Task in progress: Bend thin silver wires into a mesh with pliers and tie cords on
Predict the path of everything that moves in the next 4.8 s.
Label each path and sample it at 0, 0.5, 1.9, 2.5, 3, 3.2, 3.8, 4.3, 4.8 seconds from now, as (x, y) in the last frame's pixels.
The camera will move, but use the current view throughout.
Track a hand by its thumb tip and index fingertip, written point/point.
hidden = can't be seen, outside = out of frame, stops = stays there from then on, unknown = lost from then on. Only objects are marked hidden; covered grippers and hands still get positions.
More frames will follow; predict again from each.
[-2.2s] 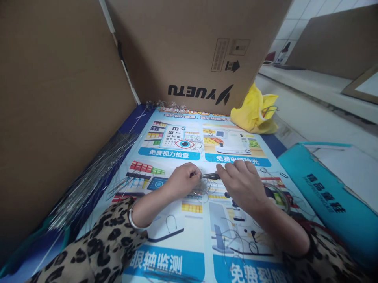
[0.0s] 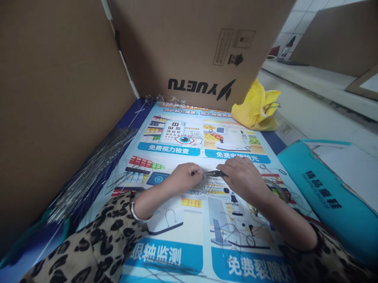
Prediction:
needle-nose pliers: (217, 174) (227, 173) (219, 175) (217, 172) (214, 172) (213, 171) (215, 170) (217, 169) (220, 166)
left hand: (200, 177)/(201, 181) (196, 170)/(199, 175) (201, 179)/(205, 183) (203, 178)/(204, 180) (201, 178)/(203, 181) (204, 176)/(203, 179) (203, 176)/(203, 178) (206, 175)/(203, 179) (203, 172)/(201, 175)
right hand: (224, 172)/(220, 171) (234, 169)/(229, 165) (230, 171)/(222, 166) (228, 167)/(220, 162) (224, 166)/(218, 164) (224, 164)/(219, 164) (224, 164)/(218, 161) (223, 163)/(219, 161) (226, 161)/(221, 156)

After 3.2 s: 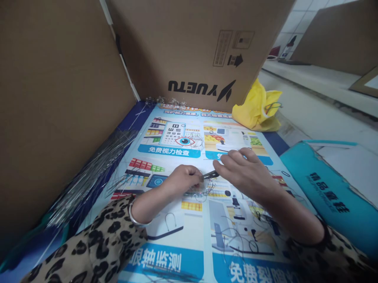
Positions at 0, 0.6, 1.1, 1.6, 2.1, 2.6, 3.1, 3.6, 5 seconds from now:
needle-nose pliers: (214, 174) (215, 172) (217, 172) (221, 168) (219, 171) (226, 166) (234, 165) (230, 169) (226, 170)
left hand: (204, 179)/(204, 181) (203, 178)/(203, 180) (206, 177)/(203, 182) (204, 174)/(202, 178) (202, 176)/(202, 179) (202, 174)/(202, 178) (202, 173)/(202, 176) (205, 177)/(205, 179) (196, 174)/(201, 175)
right hand: (225, 167)/(219, 166) (224, 166)/(219, 164) (224, 165)/(220, 163) (227, 163)/(222, 158) (227, 165)/(220, 160) (232, 161)/(225, 159) (239, 160)/(231, 158) (234, 162)/(228, 160) (237, 169)/(229, 168)

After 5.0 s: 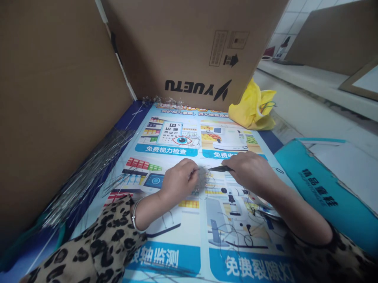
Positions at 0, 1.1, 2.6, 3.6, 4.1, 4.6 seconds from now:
needle-nose pliers: (223, 168) (222, 170) (217, 169) (215, 169) stops
left hand: (193, 172)/(198, 173) (194, 177)/(200, 174) (196, 178)/(202, 176) (198, 176)/(202, 178) (198, 175)/(203, 175) (201, 176)/(203, 178)
right hand: (233, 167)/(225, 166) (234, 171)/(228, 172) (216, 169)/(215, 170) (211, 170)/(208, 170) stops

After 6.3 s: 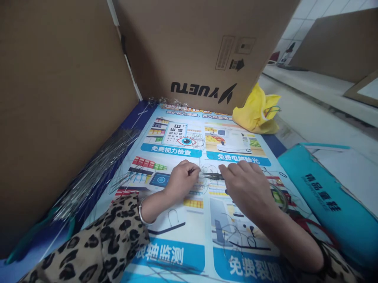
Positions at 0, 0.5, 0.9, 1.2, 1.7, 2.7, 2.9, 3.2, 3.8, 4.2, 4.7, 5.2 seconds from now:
needle-nose pliers: (216, 176) (225, 172) (221, 173) (218, 176) (219, 179) (218, 178) (218, 177) (219, 176) (217, 178) (218, 178) stops
silver wire mesh piece: (203, 178) (203, 178) (207, 182) (206, 186) (206, 189) stops
left hand: (197, 170)/(200, 175) (195, 170)/(200, 173) (200, 175)/(206, 178) (202, 178)/(206, 181) (202, 180)/(205, 187) (202, 181)/(204, 187) (202, 180)/(204, 184) (202, 179)/(203, 183) (202, 180)/(205, 184) (201, 181)/(204, 185) (202, 179)/(203, 184) (203, 181)/(205, 187)

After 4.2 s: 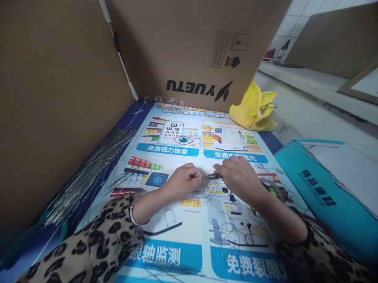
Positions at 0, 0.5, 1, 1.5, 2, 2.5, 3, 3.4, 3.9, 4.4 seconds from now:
needle-nose pliers: (214, 176) (216, 175) (217, 176) (215, 177) (217, 177) (216, 177) (218, 173) (222, 168) (219, 173) (219, 173)
right hand: (221, 170)/(216, 170) (223, 169)/(218, 167) (224, 170)/(218, 168) (223, 175)/(215, 173) (224, 171)/(218, 169) (223, 171)/(220, 172) (224, 169)/(216, 166) (228, 168)/(220, 162) (224, 170)/(216, 167) (228, 168)/(222, 165)

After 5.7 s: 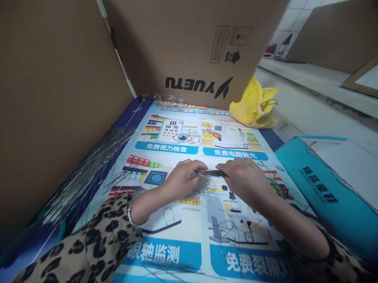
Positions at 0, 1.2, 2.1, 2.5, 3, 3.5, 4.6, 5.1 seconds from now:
needle-nose pliers: (216, 173) (214, 175) (213, 176) (211, 177) (210, 177) (211, 185) (209, 179) (210, 180)
silver wire mesh piece: (201, 182) (198, 185) (198, 187) (196, 188) (195, 189) (191, 201) (192, 190) (192, 191)
left hand: (199, 177)/(208, 171) (195, 178)/(204, 175) (195, 179)/(201, 178) (194, 179)/(199, 183) (196, 179)/(196, 185) (196, 187)/(195, 195) (192, 177)/(196, 179) (192, 178)/(194, 183)
right hand: (227, 173)/(219, 169) (223, 173)/(216, 170) (222, 175)/(215, 171) (221, 175)/(213, 169) (218, 175)/(210, 171) (216, 178)/(207, 177) (216, 181)/(210, 175) (217, 181)/(211, 176)

